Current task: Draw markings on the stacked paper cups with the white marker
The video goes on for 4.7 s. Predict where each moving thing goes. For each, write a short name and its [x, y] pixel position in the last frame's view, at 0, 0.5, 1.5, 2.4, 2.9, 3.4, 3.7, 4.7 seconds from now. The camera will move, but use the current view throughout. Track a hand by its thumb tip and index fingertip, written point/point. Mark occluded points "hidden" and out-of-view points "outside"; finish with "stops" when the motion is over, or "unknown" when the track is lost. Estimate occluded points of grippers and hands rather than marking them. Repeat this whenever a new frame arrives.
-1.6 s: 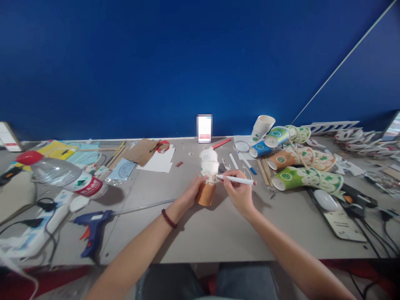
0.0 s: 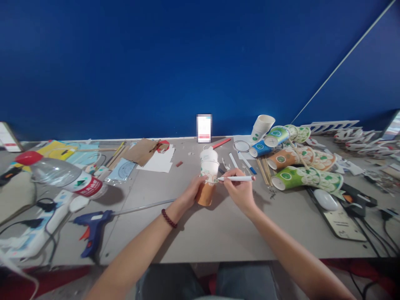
left hand: [210, 175]/[212, 176] [208, 173]/[212, 177] [203, 169]/[216, 179] [207, 172]/[216, 179] stops

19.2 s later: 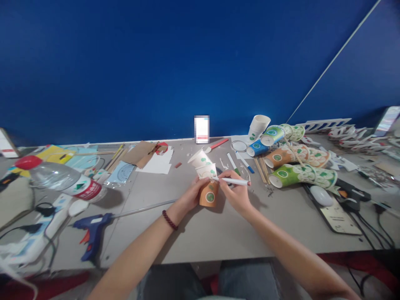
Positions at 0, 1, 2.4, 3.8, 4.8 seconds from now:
right hand: [221, 179]/[219, 180] [223, 176]/[221, 177] [224, 173]/[225, 172] [219, 177]/[218, 177] [221, 175]/[222, 177]

